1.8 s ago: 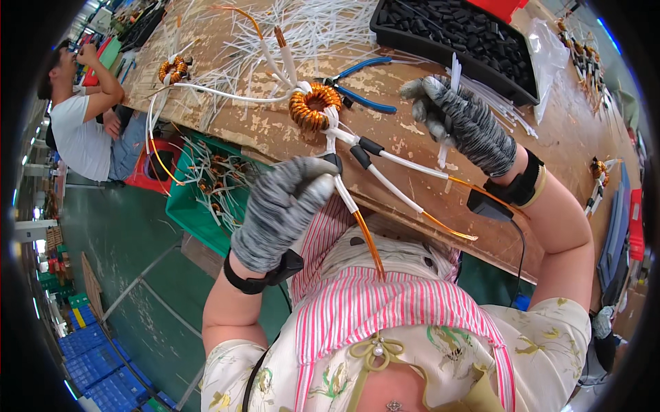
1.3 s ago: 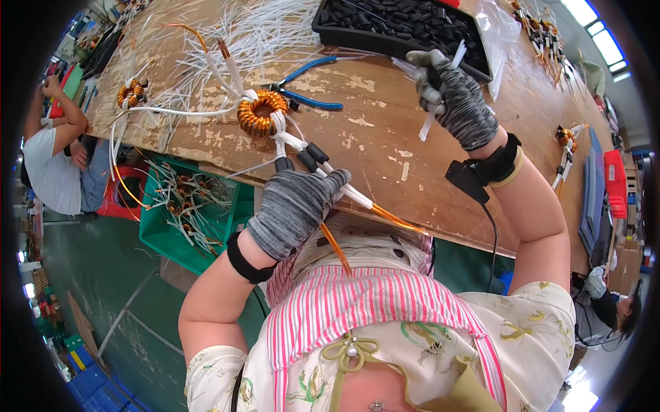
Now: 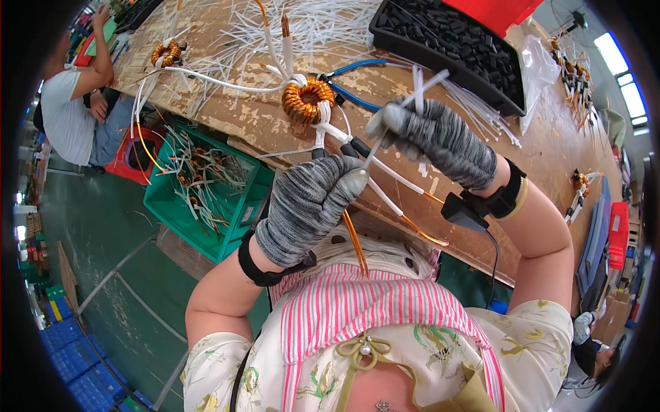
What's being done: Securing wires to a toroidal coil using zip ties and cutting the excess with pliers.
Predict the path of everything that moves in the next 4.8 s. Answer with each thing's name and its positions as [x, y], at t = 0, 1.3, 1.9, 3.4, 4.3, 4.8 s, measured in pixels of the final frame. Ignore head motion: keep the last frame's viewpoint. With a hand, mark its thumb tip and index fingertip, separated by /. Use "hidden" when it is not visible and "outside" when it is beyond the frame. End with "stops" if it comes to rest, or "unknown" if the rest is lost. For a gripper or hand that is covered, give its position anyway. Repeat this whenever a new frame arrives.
copper toroidal coil with black-sleeved white leads: [308, 101] [309, 101] [307, 101] [307, 103] [301, 104] [285, 64]
small bunch of white zip ties: [420, 103] [411, 123] [393, 130] [383, 174] [456, 93] hidden
single white zip tie: [384, 136] [363, 164] [359, 164] hidden [352, 165] [324, 107]
left hand: [355, 182]/[353, 175] [351, 175]/[349, 170] [348, 174]/[349, 168] [348, 164]/[350, 181] [329, 133]/[349, 133] [304, 90]/[319, 92]
right hand: [388, 114]/[375, 134] [379, 132]/[367, 123] [376, 158]/[376, 150] [368, 186]/[365, 188] [452, 98]/[463, 78] [361, 112]/[362, 63]

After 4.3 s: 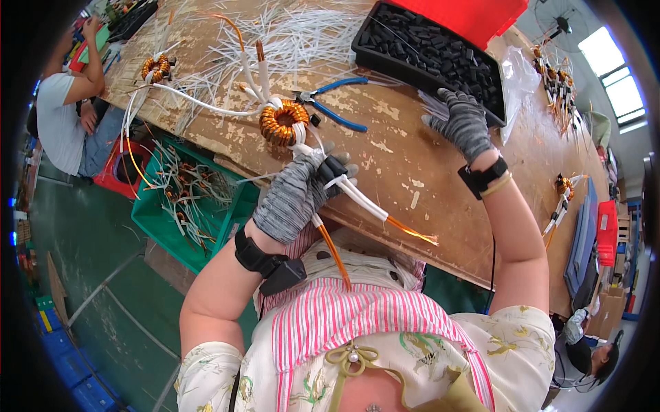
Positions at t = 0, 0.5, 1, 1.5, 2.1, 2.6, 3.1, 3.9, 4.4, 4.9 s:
copper toroidal coil with black-sleeved white leads: [284, 123] [263, 80] [252, 87] [246, 90] [248, 91] [247, 91] [240, 94] [231, 89] [254, 85] [256, 85]
blue-handled cutting pliers: [324, 101] [324, 101] [331, 94] [354, 122] [348, 115] [332, 104] [337, 103] [363, 125] [381, 109] [336, 111]
single white zip tie: [334, 181] [307, 125] [310, 107] [303, 110] [303, 107] [308, 124] [303, 125] hidden hidden hidden
left hand: [311, 151]/[331, 150] [287, 108]/[301, 110] [333, 148]/[339, 151] [338, 152]/[342, 166] [339, 155]/[343, 164] [340, 155]/[346, 165] [334, 160]/[341, 167] [279, 147]/[286, 127] [340, 149]/[346, 153] [350, 152]/[351, 160]
right hand: [432, 111]/[443, 91] [343, 129]/[344, 80] [353, 118]/[358, 96] [391, 135]/[384, 99] [368, 134]/[361, 114] [358, 117]/[353, 84] [346, 116]/[354, 105] [348, 147]/[342, 135] [392, 124]/[387, 93] [365, 108]/[339, 80]

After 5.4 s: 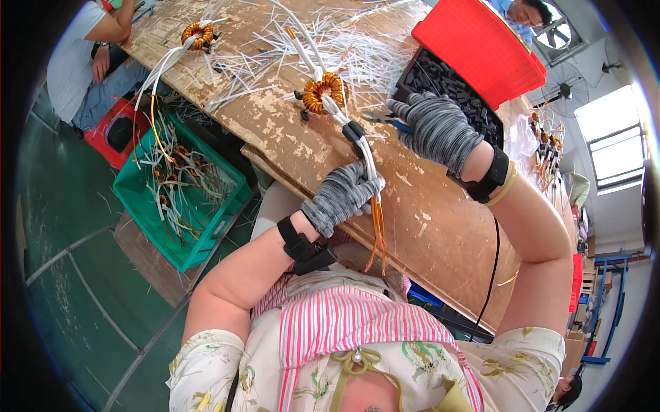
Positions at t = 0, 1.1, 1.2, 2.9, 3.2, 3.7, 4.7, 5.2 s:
copper toroidal coil with black-sleeved white leads: [325, 94] [326, 94] [326, 94] [545, 242] [539, 227] stops
copper toroidal coil with white leads: [198, 36] [198, 36] [198, 36] [198, 36] [192, 40] [185, 49] [133, 158] [157, 182]
left hand: [382, 181]/[379, 186] [377, 185]/[377, 186] [374, 184]/[375, 185] [341, 161]/[341, 150] [210, 39]/[194, 33] [184, 57]/[171, 60] [150, 217]/[143, 199] [170, 238]/[156, 216]
right hand: [405, 128]/[395, 105] [397, 136]/[401, 124] [397, 138]/[404, 129] [540, 230]/[550, 231] [516, 219]/[521, 213] [469, 214]/[468, 206] [438, 259]/[438, 246] [444, 271]/[444, 260]

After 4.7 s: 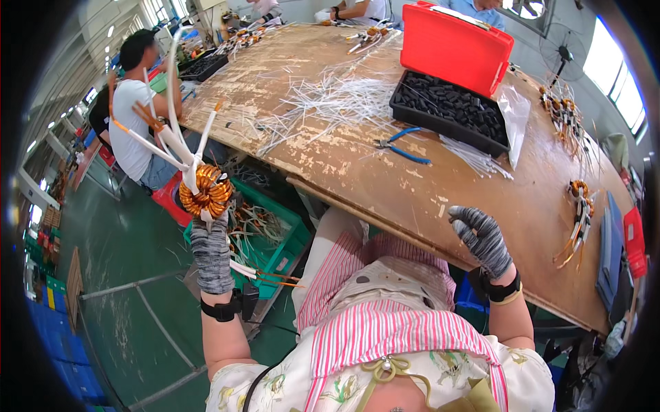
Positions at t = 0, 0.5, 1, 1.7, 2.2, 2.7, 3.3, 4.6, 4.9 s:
copper toroidal coil with white leads: [205, 192] [225, 212] [246, 198] [311, 169] [309, 170] [326, 179] [313, 180] [315, 173] [315, 171]
blue-handled cutting pliers: [397, 145] [397, 145] [397, 145] [397, 145] [397, 145] [397, 145] [395, 143] [360, 129] [366, 123]
left hand: [219, 210]/[215, 203] [234, 238]/[224, 225] [255, 229]/[242, 211] [309, 183]/[287, 162] [323, 159]/[307, 154] [337, 166]/[318, 154] [333, 163]/[317, 153] stops
right hand: [457, 227]/[453, 215] [467, 239]/[465, 229] [440, 226]/[435, 213] [343, 109]/[335, 117] [332, 135]/[318, 137] [343, 95]/[338, 93] [406, 147]/[401, 117] [377, 141]/[369, 126] [377, 136]/[375, 128]

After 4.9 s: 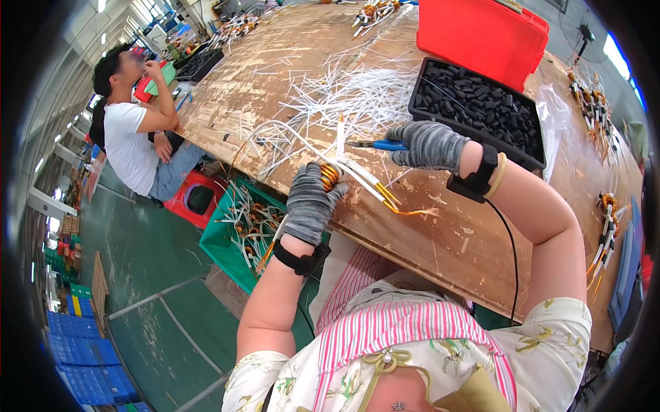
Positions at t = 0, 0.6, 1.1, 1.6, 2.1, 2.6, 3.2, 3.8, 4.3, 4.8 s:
copper toroidal coil with white leads: [327, 176] [327, 175] [327, 173] [325, 187] [252, 202] [100, 249] [256, 201] [314, 179] [318, 176] [321, 175]
blue-handled cutting pliers: [378, 145] [361, 159] [374, 155] [388, 162] [385, 164] [395, 156] [381, 132] [351, 172] [362, 165] [362, 165]
left hand: [345, 187]/[323, 174] [346, 185]/[323, 172] [343, 185]/[320, 171] [308, 207]/[342, 215] [235, 201]/[255, 183] [94, 245]/[89, 239] [270, 212]/[251, 182] [332, 189]/[311, 165] [335, 191]/[315, 163] [336, 190]/[320, 162]
right hand: [393, 160]/[390, 145] [377, 174]/[369, 151] [374, 178]/[376, 173] [372, 192]/[367, 176] [372, 188]/[365, 176] [381, 174]/[377, 165] [376, 153]/[360, 143] [355, 193]/[342, 171] [383, 175]/[362, 150] [375, 173]/[364, 160]

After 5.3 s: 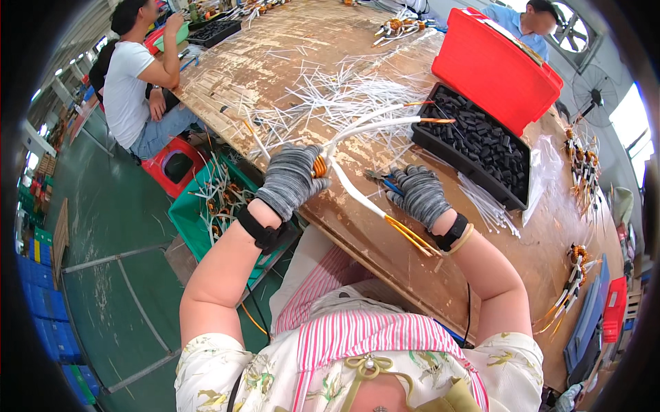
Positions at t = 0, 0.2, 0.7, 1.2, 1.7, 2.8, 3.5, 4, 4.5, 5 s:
copper toroidal coil with white leads: [317, 166] [307, 148] [320, 144] stops
blue-handled cutting pliers: [388, 181] [391, 181] [409, 186] stops
left hand: [327, 182]/[317, 151] [314, 164]/[306, 134] [327, 170]/[325, 129] [279, 168]/[268, 106] unknown
right hand: [392, 196]/[397, 173] [393, 196]/[398, 170] [553, 367]/[529, 325] [527, 398]/[515, 387] [543, 357]/[506, 339] unknown

